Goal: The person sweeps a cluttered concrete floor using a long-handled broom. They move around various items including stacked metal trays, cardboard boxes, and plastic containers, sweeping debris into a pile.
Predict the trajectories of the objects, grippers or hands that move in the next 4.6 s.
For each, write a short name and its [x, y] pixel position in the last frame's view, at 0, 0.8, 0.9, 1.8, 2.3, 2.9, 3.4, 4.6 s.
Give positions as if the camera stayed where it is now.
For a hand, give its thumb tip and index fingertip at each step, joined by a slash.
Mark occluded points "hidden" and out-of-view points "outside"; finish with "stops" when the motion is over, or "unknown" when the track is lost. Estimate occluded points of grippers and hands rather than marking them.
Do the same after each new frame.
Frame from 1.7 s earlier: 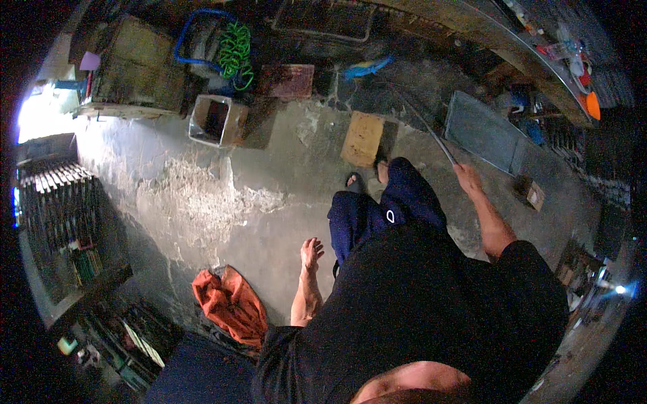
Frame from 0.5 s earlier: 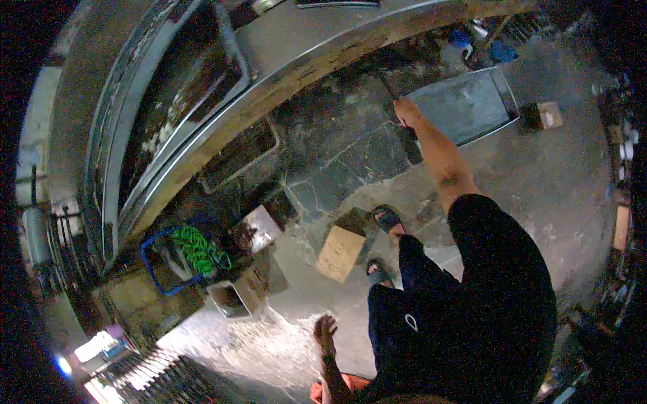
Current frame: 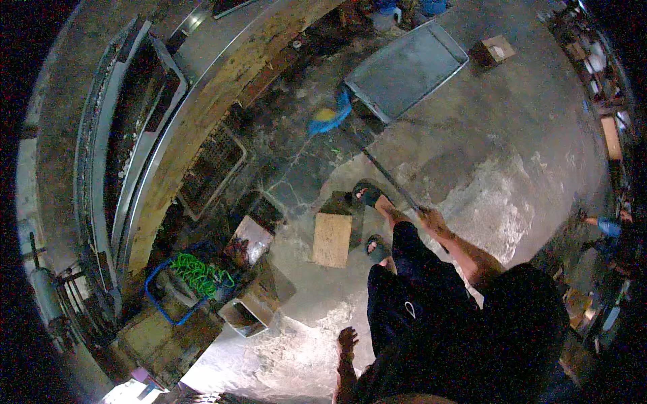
long-handled broom with blue head: [379, 168] [388, 188] [389, 163] [384, 182] [372, 199] [480, 238] [558, 207] [579, 134]
left hand: [345, 332]/[351, 328] [342, 325]/[344, 322] [339, 321]/[341, 319] [324, 303]/[328, 300] [298, 325]/[300, 321] [325, 297]/[325, 292] [370, 297]/[367, 294] [467, 145]/[463, 150]
right hand: [413, 214]/[415, 206] [446, 239]/[449, 238] [442, 218]/[444, 215] [424, 239]/[427, 241] [414, 226]/[418, 225] [515, 273]/[515, 273] [572, 229]/[572, 229] [603, 162]/[604, 167]

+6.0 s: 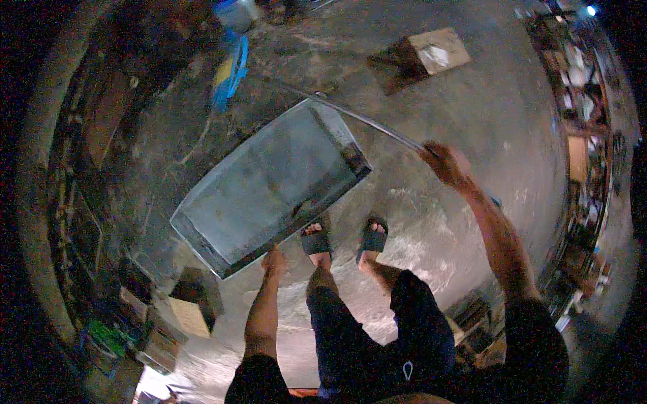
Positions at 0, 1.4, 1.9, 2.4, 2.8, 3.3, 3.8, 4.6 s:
long-handled broom with blue head: [349, 113] [558, 206] [563, 148] [555, 61] outside outside [526, 4] outside
left hand: [280, 252]/[275, 250] [362, 333]/[365, 333] [431, 157]/[428, 163] [466, 137]/[456, 138] [510, 244]/[503, 243] [544, 169]/[537, 170] [528, 117]/[519, 113] [481, 95]/[477, 96]
right hand: [426, 157]/[427, 152] [560, 240]/[560, 243] [563, 178]/[561, 182] [588, 105]/[580, 100] outside [537, 3]/[533, 1] [561, 33]/[561, 34] outside

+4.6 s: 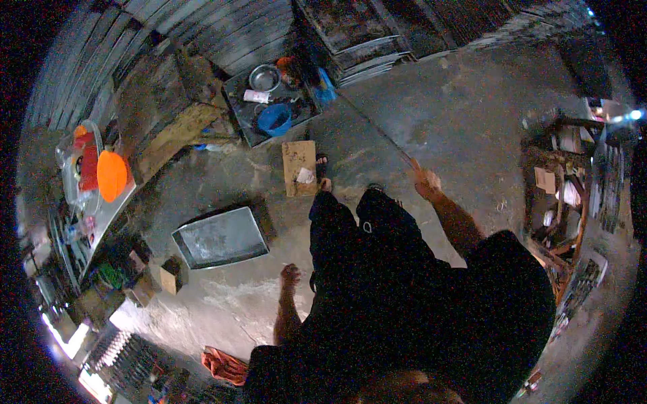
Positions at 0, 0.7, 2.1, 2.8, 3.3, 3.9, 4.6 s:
long-handled broom with blue head: [374, 125] [460, 106] [419, 252] [422, 261] [421, 243] [359, 236] [435, 250]
left hand: [289, 265]/[295, 261] [287, 297]/[289, 295] [262, 264]/[267, 266] [269, 260]/[274, 259] [266, 286]/[268, 284] [259, 256]/[259, 249] [243, 266]/[244, 263]
right hand: [414, 174]/[415, 165] [447, 124]/[444, 127] [427, 288]/[427, 291] [423, 294]/[423, 295] [422, 266]/[422, 269] [380, 262]/[379, 256] [434, 293]/[436, 287]

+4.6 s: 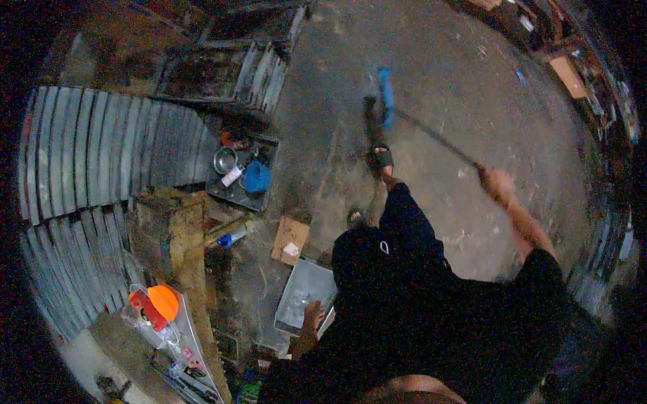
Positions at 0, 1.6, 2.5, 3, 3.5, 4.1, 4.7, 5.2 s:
long-handled broom with blue head: [438, 137] [423, 33] [420, 7] [345, 31] outside outside [487, 10] [420, 103]
left hand: [318, 298]/[318, 295] [298, 32]/[305, 38] [385, 102]/[383, 106] [423, 125]/[420, 130] [393, 116]/[395, 121] [344, 44]/[342, 48] outside outside
right hand: [480, 172]/[477, 165] [459, 29]/[455, 25] outside [368, 13]/[365, 15] outside outside [501, 31]/[503, 35] [397, 88]/[385, 85]

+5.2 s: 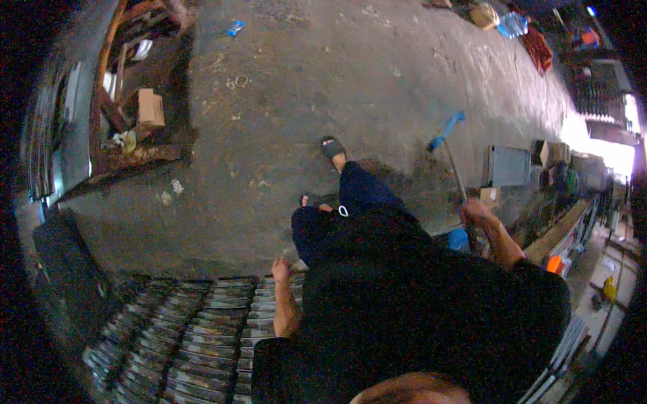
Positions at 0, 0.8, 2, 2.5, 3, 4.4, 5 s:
long-handled broom with blue head: [458, 180] [333, 108] [399, 112] [380, 81] [355, 45] [477, 55] [421, 13]
left hand: [282, 254]/[284, 253] [275, 238]/[276, 238] [234, 194]/[235, 195] [274, 160]/[273, 162] [273, 159]/[271, 162] [334, 45]/[331, 50] [333, 42]/[328, 47]
right hand: [459, 200]/[461, 209] [354, 129]/[353, 132] [403, 157]/[402, 155] [357, 100]/[358, 97] [373, 77]/[370, 79] [467, 64]/[468, 67] [435, 35]/[430, 34]

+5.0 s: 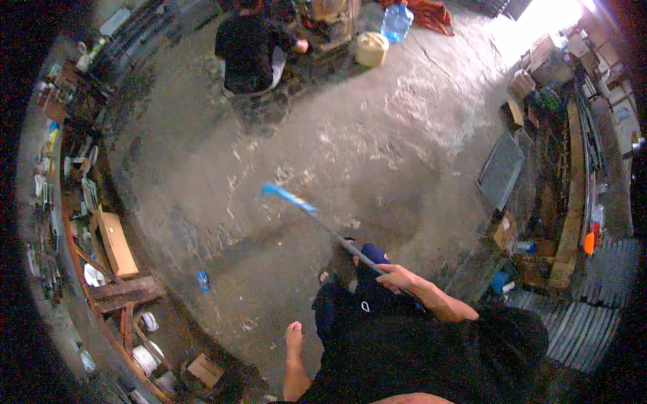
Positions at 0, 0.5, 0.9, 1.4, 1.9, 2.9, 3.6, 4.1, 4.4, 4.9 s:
long-handled broom with blue head: [344, 243] [447, 150] [379, 172] [402, 132] [337, 181] [319, 252] [266, 248] [260, 302] [282, 253] [236, 347]
left hand: [301, 324]/[300, 322] [299, 307]/[299, 308] [305, 280]/[302, 281] [311, 288]/[310, 289] [320, 332]/[324, 333] [357, 371]/[359, 369] [354, 397]/[357, 392] [339, 380]/[342, 377] [333, 388]/[334, 384] [346, 381]/[348, 377]
right hand: [378, 278]/[372, 267] [442, 171]/[441, 173] [394, 221]/[398, 206] [423, 171]/[420, 163] [351, 217]/[356, 202] [337, 290]/[332, 287] [291, 274]/[291, 272] [295, 309]/[299, 301] [308, 273]/[310, 272] [258, 346]/[263, 344]

